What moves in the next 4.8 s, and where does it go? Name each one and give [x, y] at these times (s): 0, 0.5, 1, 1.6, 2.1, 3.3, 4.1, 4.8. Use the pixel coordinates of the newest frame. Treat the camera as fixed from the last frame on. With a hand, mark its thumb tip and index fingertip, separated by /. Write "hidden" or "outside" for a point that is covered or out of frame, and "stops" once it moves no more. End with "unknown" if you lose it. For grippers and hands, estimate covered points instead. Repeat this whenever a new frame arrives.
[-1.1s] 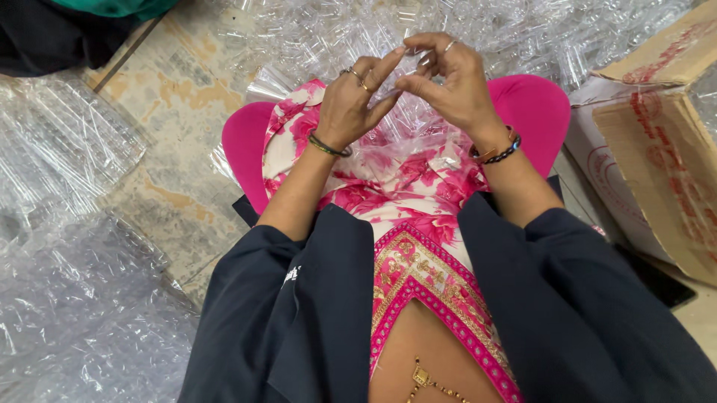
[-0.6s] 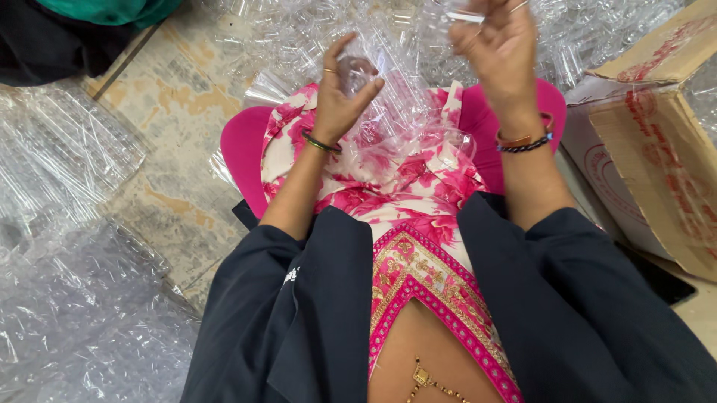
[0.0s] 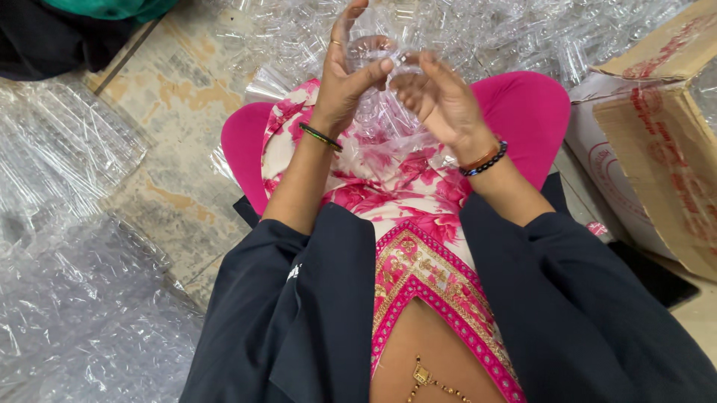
roll of clear plastic sleeves: [370, 56] [377, 68] [360, 44] [365, 49] [366, 54] [356, 69] [372, 83] [313, 35]
left hand: [392, 68]/[362, 2] [393, 74]/[376, 26] [389, 54]/outside [393, 54]/outside [397, 59]/[354, 3] [385, 69]/[351, 23] [394, 109]/[382, 49] [334, 31]/[314, 17]
right hand: [435, 52]/[418, 48] [425, 42]/[431, 11] [410, 58]/[412, 33] [396, 63]/[404, 47] [402, 54]/[406, 54] [388, 66]/[388, 67] [409, 64]/[410, 39] outside

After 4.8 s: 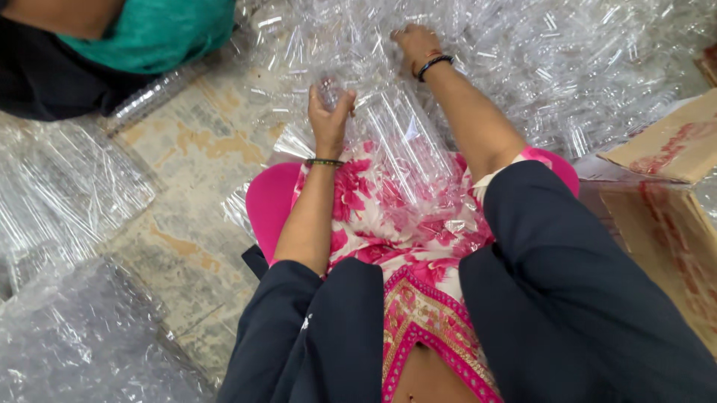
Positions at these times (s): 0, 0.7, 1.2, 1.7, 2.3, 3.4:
roll of clear plastic sleeves: [332, 92] [375, 109] [375, 122] [386, 114] [386, 150] [391, 125]
clear plastic tube: [408, 47] [442, 104] [435, 138] [425, 148] [460, 138] [517, 94]
left hand: [352, 90]/[333, 76] [400, 120]/[384, 95] [401, 144]/[386, 107] [403, 132]/[393, 89] [409, 168]/[420, 126] [411, 148]/[400, 95]
right hand: [402, 59]/[385, 27] [475, 97]/[470, 90] [457, 136]/[457, 109] [450, 141]/[420, 140] [450, 155]/[459, 118] [522, 101]/[529, 79]

